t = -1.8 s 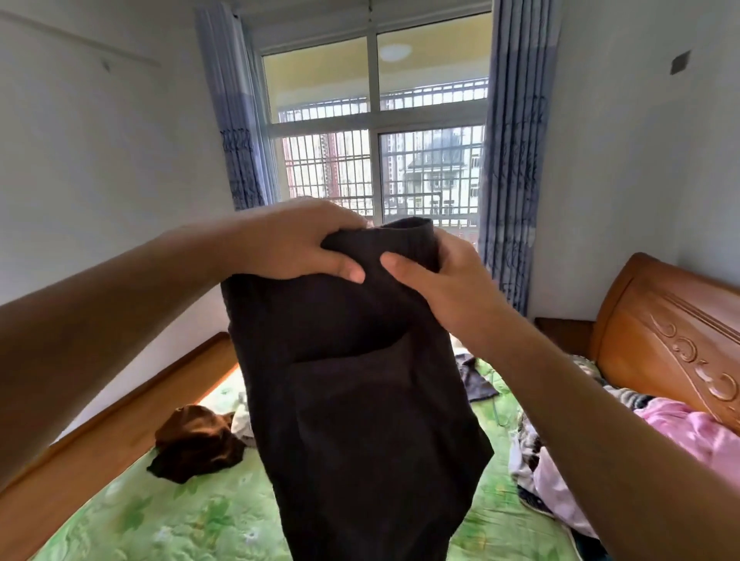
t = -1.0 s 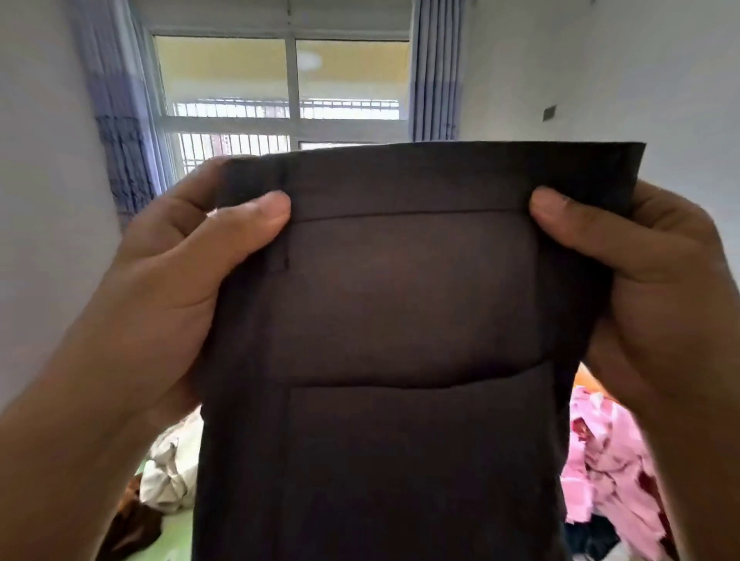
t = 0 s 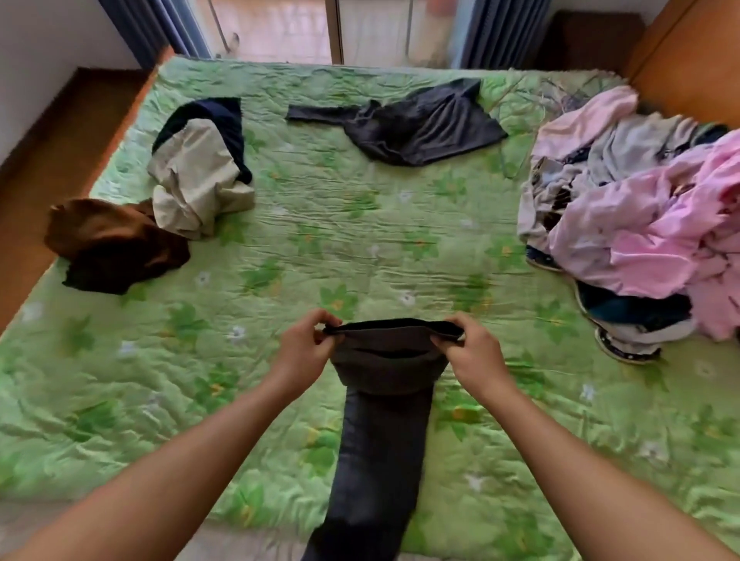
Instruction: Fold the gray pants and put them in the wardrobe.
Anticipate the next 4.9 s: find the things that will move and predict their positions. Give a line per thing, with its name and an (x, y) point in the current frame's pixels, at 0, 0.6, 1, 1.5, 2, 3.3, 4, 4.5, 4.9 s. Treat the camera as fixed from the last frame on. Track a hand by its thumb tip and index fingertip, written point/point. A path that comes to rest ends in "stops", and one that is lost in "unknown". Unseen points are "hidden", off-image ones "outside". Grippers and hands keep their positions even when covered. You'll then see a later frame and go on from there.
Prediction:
gray pants: (384, 434) (394, 338) (393, 370) (392, 377) (391, 390) (388, 390) (396, 350) (393, 392) (394, 387)
left hand: (337, 340)/(339, 331) (367, 309)/(357, 284) (350, 389)/(348, 384) (354, 474)/(356, 472) (355, 526)/(358, 517) (343, 477)/(347, 473) (357, 433)/(362, 424) (347, 512)/(359, 500) (358, 418)/(353, 404)
right hand: (431, 339)/(434, 330) (414, 308)/(429, 291) (415, 402)/(425, 394) (385, 493)/(387, 490) (389, 539)/(387, 540) (413, 509)/(400, 503) (408, 430)/(406, 431) (408, 495)/(403, 490) (401, 423)/(401, 423)

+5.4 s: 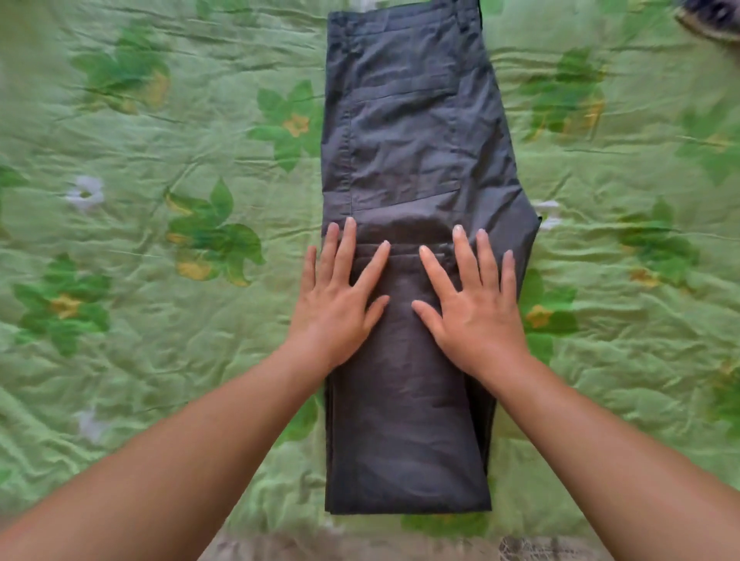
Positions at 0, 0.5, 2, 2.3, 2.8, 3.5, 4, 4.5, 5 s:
gray pants: (414, 254) (414, 254) (414, 254) (417, 247) (415, 239) (415, 226) (410, 209) (419, 223) (419, 237)
left hand: (384, 297)/(380, 244) (394, 235)/(379, 181) (359, 343)/(348, 311) (355, 312)/(354, 299) (353, 274)/(345, 272) (362, 393)/(373, 378) (349, 192)/(351, 167) (365, 353)/(365, 332) (349, 404)/(359, 392)
right hand: (419, 305)/(430, 253) (416, 227)/(427, 171) (425, 322)/(448, 287) (436, 303)/(442, 295) (441, 258)/(434, 249) (453, 381)/(443, 363) (440, 181)/(434, 179) (453, 311)/(452, 297) (450, 404)/(449, 401)

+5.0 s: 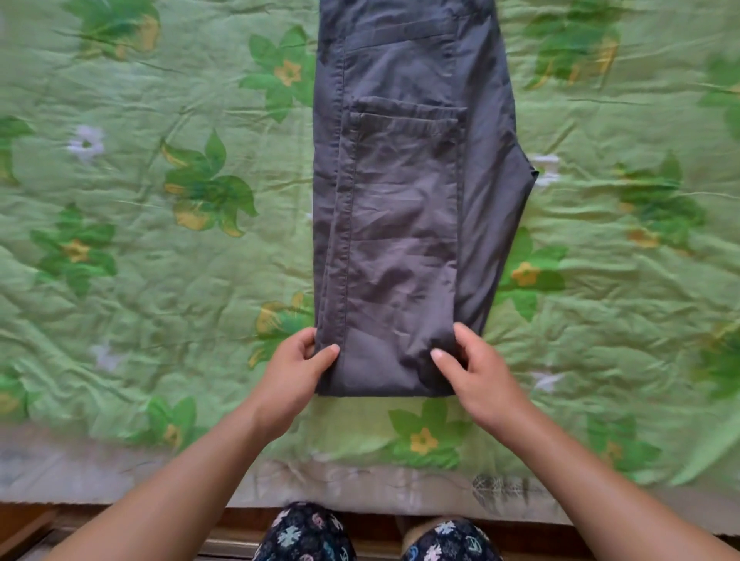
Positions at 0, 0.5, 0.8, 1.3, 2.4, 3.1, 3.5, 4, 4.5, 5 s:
gray pants: (410, 191) (408, 223) (401, 205) (403, 193) (404, 202) (407, 199) (408, 200) (409, 197) (409, 197) (409, 210)
left hand: (337, 349)/(346, 338) (349, 314)/(347, 298) (335, 171)/(337, 148) (337, 288)/(338, 276) (361, 278)/(351, 237) (370, 263)/(362, 218) (370, 264)/(364, 217) (373, 262)/(363, 219) (371, 262)/(365, 216) (330, 67)/(307, 55)
right hand: (430, 351)/(430, 349) (431, 320)/(435, 315) (427, 179)/(453, 163) (439, 301)/(438, 302) (504, 246)/(525, 246) (514, 245)/(515, 248) (507, 217)/(501, 213) (434, 237)/(449, 189) (461, 225)/(481, 180) (408, 62)/(440, 53)

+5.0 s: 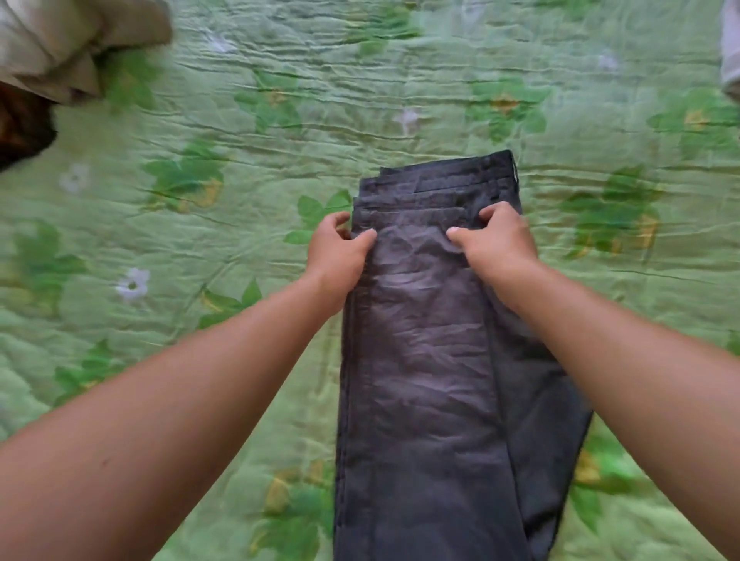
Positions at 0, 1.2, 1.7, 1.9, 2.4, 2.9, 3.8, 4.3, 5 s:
gray pants: (445, 376) (441, 363) (444, 368) (443, 368) (449, 276) (437, 398) (427, 385) (427, 385) (436, 434)
left hand: (371, 230)/(350, 215) (392, 385)/(381, 329) (325, 482)/(355, 463) (348, 467)/(364, 457) (370, 292)/(373, 288) (361, 469)/(377, 447) (396, 447)/(372, 380) (390, 322)/(376, 270) (375, 362)/(378, 341)
right hand: (447, 229)/(476, 219) (443, 404)/(462, 347) (556, 555)/(488, 476) (534, 490)/(490, 458) (518, 307)/(491, 312) (496, 497)/(479, 479) (454, 445)/(462, 381) (429, 337)/(444, 278) (494, 371)/(491, 349)

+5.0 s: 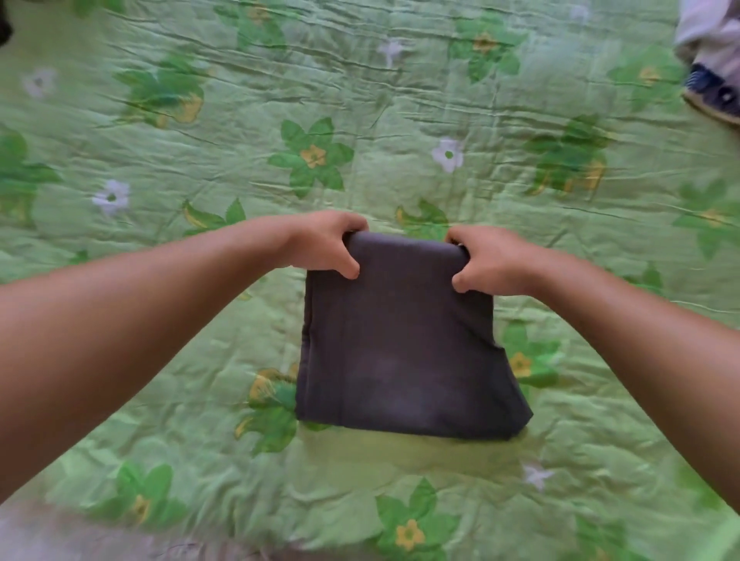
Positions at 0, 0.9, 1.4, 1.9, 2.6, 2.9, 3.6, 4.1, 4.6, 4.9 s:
gray pants: (402, 338) (389, 246) (389, 246) (392, 247) (558, 273) hidden hidden hidden hidden hidden
left hand: (352, 273)/(355, 255) (372, 262)/(362, 219) (368, 226)/(352, 180) (338, 266)/(319, 220) (429, 267)/(428, 72) unknown
right hand: (454, 283)/(454, 264) (402, 268)/(412, 225) (399, 220)/(412, 176) (437, 259)/(459, 224) outside unknown

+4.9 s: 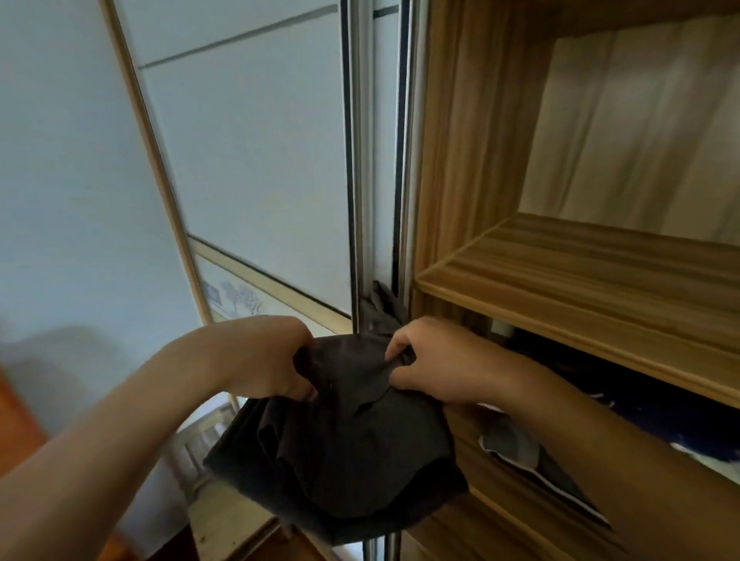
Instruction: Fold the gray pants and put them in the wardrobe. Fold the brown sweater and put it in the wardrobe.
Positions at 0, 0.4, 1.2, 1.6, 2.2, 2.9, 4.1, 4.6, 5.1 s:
gray pants: (347, 428) (519, 419) (653, 295) (716, 275) outside outside hidden hidden hidden
left hand: (316, 393)/(303, 380) (466, 364)/(470, 340) (608, 345)/(598, 290) (686, 311)/(667, 273) outside/(727, 259) (706, 301)/(677, 280) unknown
right hand: (387, 373)/(381, 362) (588, 348)/(587, 336) (644, 345)/(657, 303) (728, 310)/outside outside outside unknown

